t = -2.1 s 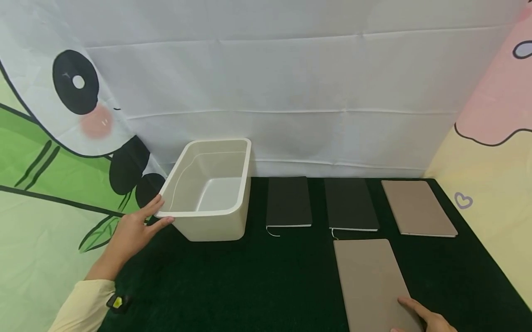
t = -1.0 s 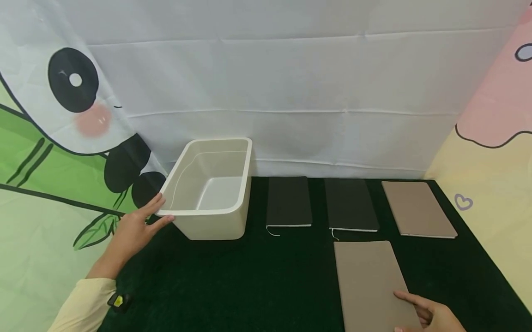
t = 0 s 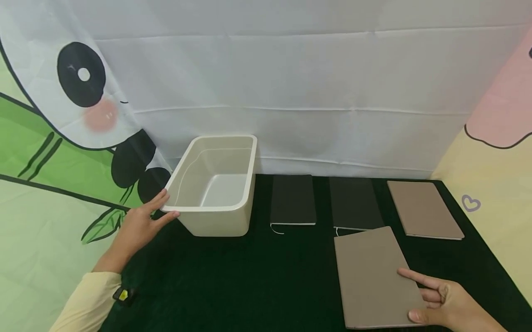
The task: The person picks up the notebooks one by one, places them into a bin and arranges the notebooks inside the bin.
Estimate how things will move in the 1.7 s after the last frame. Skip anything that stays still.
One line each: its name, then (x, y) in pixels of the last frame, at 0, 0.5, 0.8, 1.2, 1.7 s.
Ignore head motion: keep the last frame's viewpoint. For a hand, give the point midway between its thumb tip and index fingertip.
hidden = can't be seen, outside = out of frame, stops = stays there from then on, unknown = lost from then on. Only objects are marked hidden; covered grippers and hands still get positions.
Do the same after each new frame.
tan notebook: (377, 275) (367, 247) (354, 221) (333, 190) (302, 170)
right hand: (393, 284) (388, 255) (375, 229) (353, 198) (320, 174)

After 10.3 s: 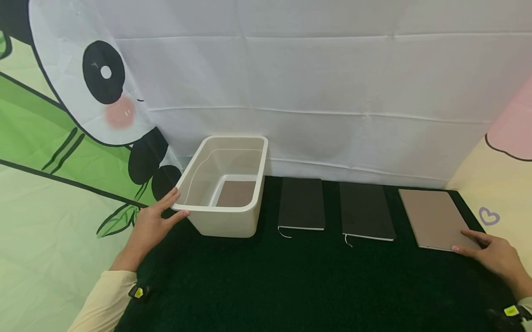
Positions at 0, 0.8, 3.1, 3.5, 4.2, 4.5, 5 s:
tan notebook: (436, 219) (435, 220) (428, 194) (418, 186) (381, 173) (362, 170) (336, 164)
right hand: (450, 235) (448, 233) (442, 205) (434, 198) (403, 184) (385, 180) (355, 172)

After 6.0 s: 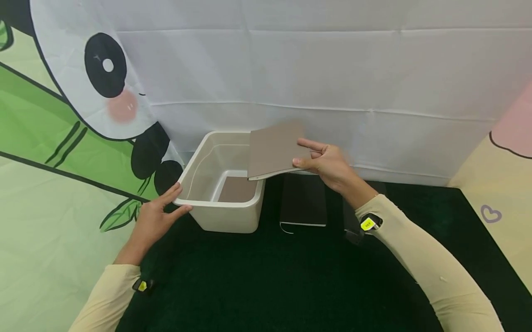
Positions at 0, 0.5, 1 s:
tan notebook: (278, 150) (253, 150) (238, 154)
right hand: (288, 152) (260, 149) (242, 152)

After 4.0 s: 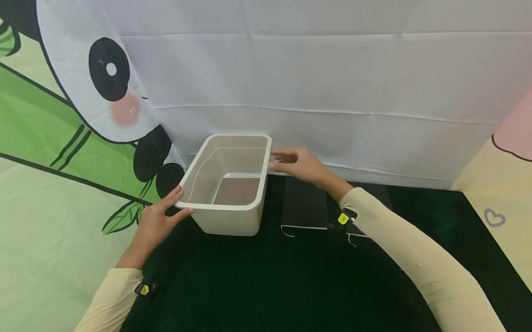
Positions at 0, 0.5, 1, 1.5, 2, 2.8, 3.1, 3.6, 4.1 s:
right hand: (264, 160) (316, 174) (347, 196) (369, 213) (376, 219) (374, 223) (374, 223) (374, 224) (372, 220)

